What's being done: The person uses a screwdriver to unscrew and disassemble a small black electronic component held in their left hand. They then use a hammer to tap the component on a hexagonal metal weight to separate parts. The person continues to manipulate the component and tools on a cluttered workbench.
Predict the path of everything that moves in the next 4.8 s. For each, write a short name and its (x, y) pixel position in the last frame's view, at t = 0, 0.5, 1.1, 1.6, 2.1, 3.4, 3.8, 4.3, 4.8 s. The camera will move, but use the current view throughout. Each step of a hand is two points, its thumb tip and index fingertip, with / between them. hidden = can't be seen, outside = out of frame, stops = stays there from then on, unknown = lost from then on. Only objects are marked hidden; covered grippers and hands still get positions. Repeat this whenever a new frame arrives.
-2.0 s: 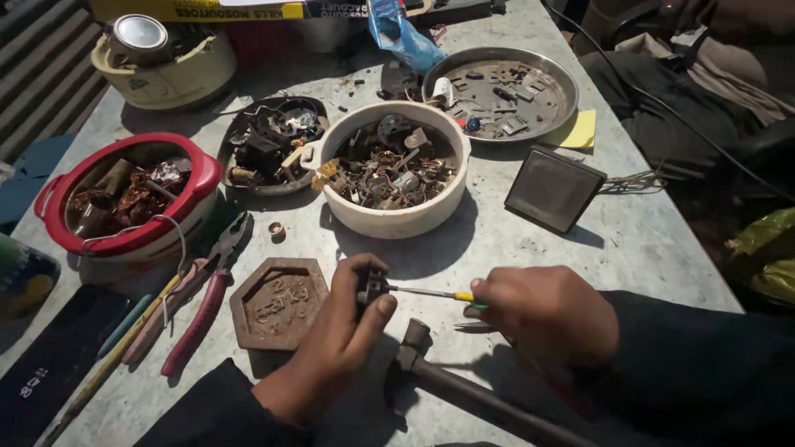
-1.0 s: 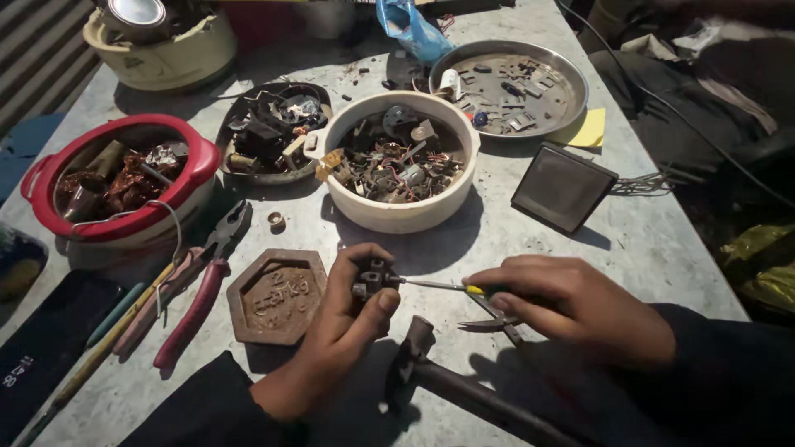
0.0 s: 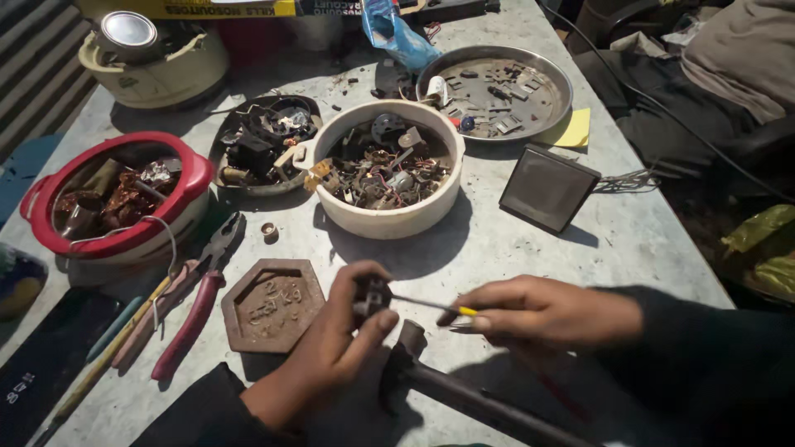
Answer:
screwdriver with green and yellow handle: (466, 312) (461, 283) (456, 296) (456, 296) (456, 298) (453, 285) (452, 282) (499, 288) (499, 288)
small black electronic component: (373, 298) (368, 286) (358, 273) (363, 276) (366, 278) (366, 280) (371, 280) (427, 327) (427, 325)
left hand: (390, 315)/(383, 275) (370, 282)/(385, 277) (355, 274)/(368, 259) (369, 285)/(377, 261) (373, 289)/(377, 264) (379, 291)/(383, 273) (379, 293)/(382, 263) (423, 355)/(439, 310) (426, 350)/(430, 303)
right hand: (475, 328)/(446, 324) (485, 291)/(450, 262) (465, 295)/(439, 295) (468, 298)/(445, 295) (468, 299)/(446, 298) (482, 301)/(442, 270) (468, 299)/(453, 275) (465, 336)/(462, 325) (464, 327)/(455, 307)

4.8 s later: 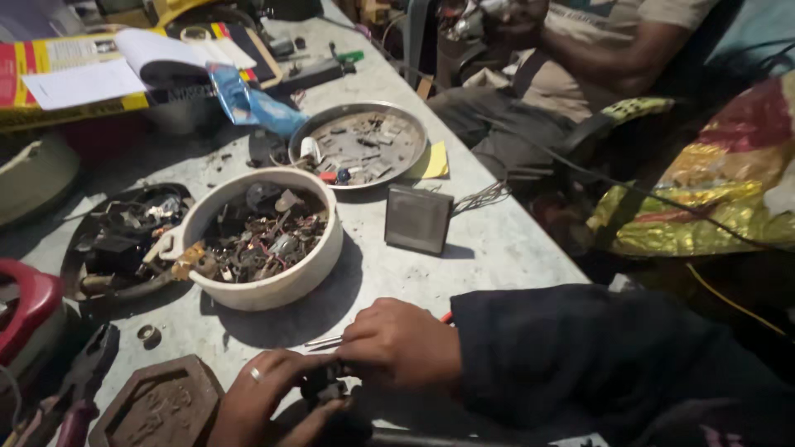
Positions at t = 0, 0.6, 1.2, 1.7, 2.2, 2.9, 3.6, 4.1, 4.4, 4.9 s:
screwdriver with green and yellow handle: (335, 339) (368, 325) (342, 334) (337, 368) (360, 367) (351, 384) (353, 422) outside (355, 354) (344, 375)
small black electronic component: (324, 384) (277, 364) (266, 367) (279, 383) (289, 378) (291, 384) (229, 369) (223, 369) (223, 372) (236, 366)
left hand: (331, 409)/(324, 360) (306, 374)/(287, 336) (297, 380)/(274, 343) (300, 389)/(299, 346) (316, 405)/(299, 360) (296, 384)/(297, 368) (203, 343)/(216, 334) (185, 346)/(209, 332) (189, 349)/(209, 335) (204, 354)/(237, 337)
right hand: (360, 373)/(345, 357) (367, 350)/(350, 322) (360, 352)/(353, 333) (357, 385)/(348, 363) (379, 384)/(365, 361) (378, 396)/(352, 378) outside outside/(350, 444) (376, 382)/(361, 350) (358, 402)/(341, 381)

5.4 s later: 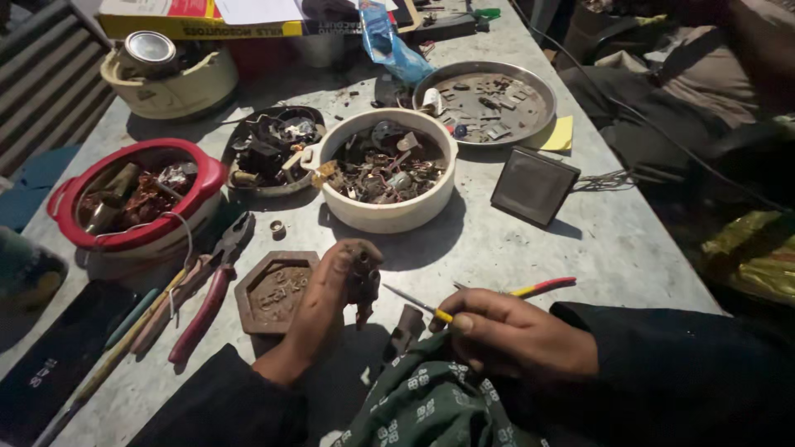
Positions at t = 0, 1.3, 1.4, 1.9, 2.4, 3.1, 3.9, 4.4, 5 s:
small black electronic component: (361, 273) (384, 291) (393, 302) (390, 305) (382, 300) (389, 304) (394, 313) stops
left hand: (343, 252)/(377, 260) (397, 296)/(397, 292) (411, 314)/(412, 302) (400, 289)/(401, 299) (395, 295)/(401, 300) (401, 296)/(406, 305) (406, 310)/(409, 313) (402, 311)/(406, 316) (400, 303)/(404, 313)
right hand: (460, 319)/(436, 329) (478, 333)/(452, 299) (475, 339)/(454, 310) (473, 345)/(450, 315) (474, 327)/(440, 315) (467, 334)/(458, 332) (469, 339)/(445, 323) (476, 350)/(458, 324) (469, 351)/(441, 326)

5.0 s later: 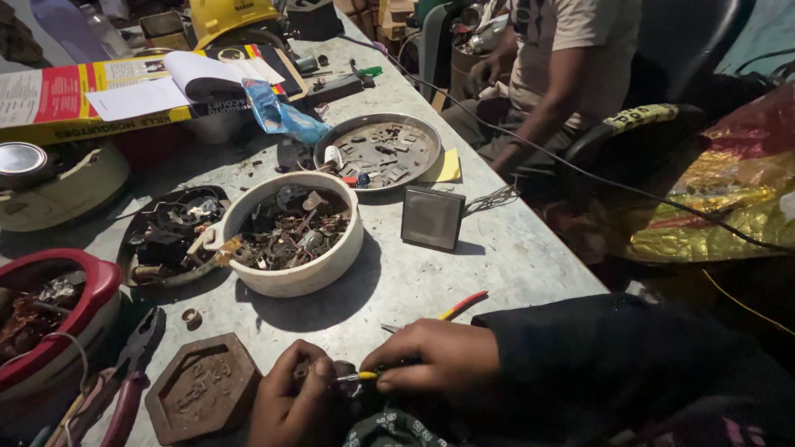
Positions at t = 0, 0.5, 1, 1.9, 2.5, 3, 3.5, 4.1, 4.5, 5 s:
small black electronic component: (318, 376) (318, 379) (310, 397) (319, 380) (314, 374) (317, 380) (313, 378) (314, 367) (312, 370) (308, 370)
left hand: (323, 363)/(331, 371) (330, 375)/(331, 378) (329, 387)/(330, 389) (338, 375)/(337, 377) (325, 363)/(330, 364) (327, 367)/(335, 376) (325, 368)/(330, 377) (319, 350)/(328, 358) (336, 377)/(332, 340) (324, 363)/(327, 380)
right hand: (391, 392)/(363, 375) (394, 395)/(361, 366) (386, 368)/(383, 384) (386, 381)/(386, 369) (388, 383)/(380, 358) (389, 389)/(380, 374) (382, 395)/(374, 359) (385, 381)/(366, 350) (387, 377)/(369, 374) (401, 379)/(365, 354)

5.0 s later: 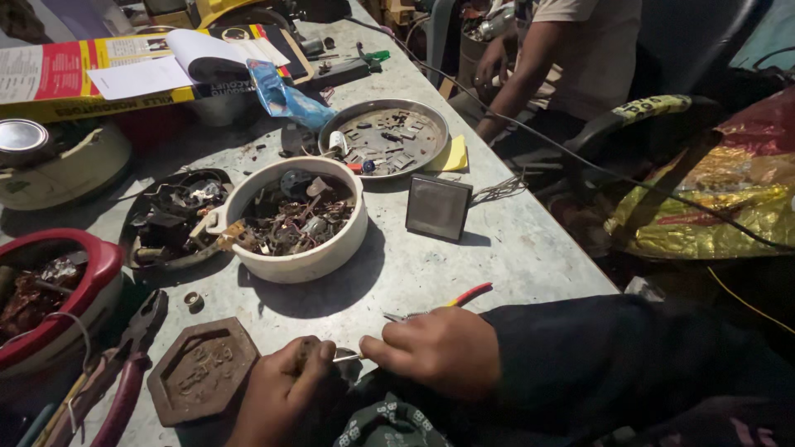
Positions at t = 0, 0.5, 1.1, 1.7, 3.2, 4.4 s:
screwdriver with green and yellow handle: (365, 355) (368, 347) (354, 343) (361, 352) stops
left hand: (326, 350)/(329, 367) (327, 348)/(327, 362) (308, 331)/(321, 361) (325, 350)/(318, 361) (321, 342)/(321, 354) (318, 343)/(318, 368)
right hand: (404, 369)/(368, 343) (390, 356)/(386, 351) (395, 355)/(367, 319) (388, 370)/(373, 342) (383, 360)/(378, 362) (387, 365)/(384, 350)

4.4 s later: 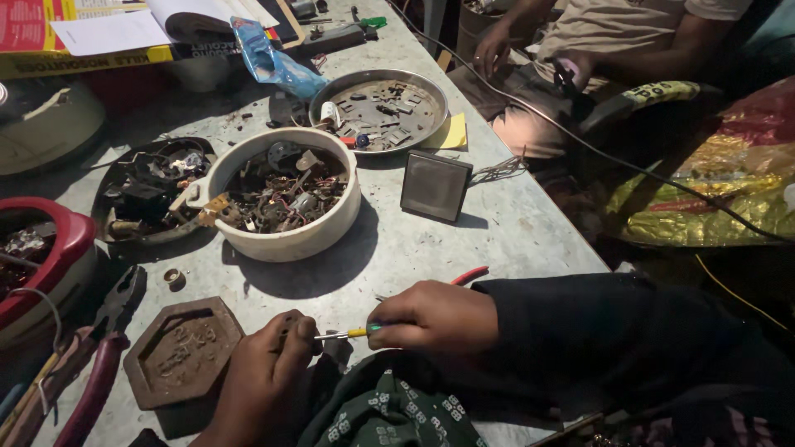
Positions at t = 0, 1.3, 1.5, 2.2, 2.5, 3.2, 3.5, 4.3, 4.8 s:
screwdriver with green and yellow handle: (356, 333) (355, 332) (355, 332) (356, 330) (351, 330) (354, 329) (357, 323) (358, 297) (371, 284)
small black electronic component: (293, 335) (289, 336) (294, 341) (291, 331) (287, 335) (286, 334) (301, 333) (290, 320) (294, 310)
left hand: (307, 327)/(306, 352) (304, 323)/(305, 349) (298, 319)/(310, 351) (310, 315)/(313, 327) (294, 319)/(302, 350) (310, 320)/(305, 335) (294, 309)/(312, 339) (289, 308)/(304, 310) (317, 324)/(313, 283)
right hand: (380, 351)/(376, 334) (379, 352)/(379, 324) (389, 345)/(375, 308) (380, 344)/(379, 333) (396, 341)/(373, 307) (377, 350)/(382, 328) (390, 332)/(377, 305) (387, 307)/(376, 287) (390, 306)/(383, 279)

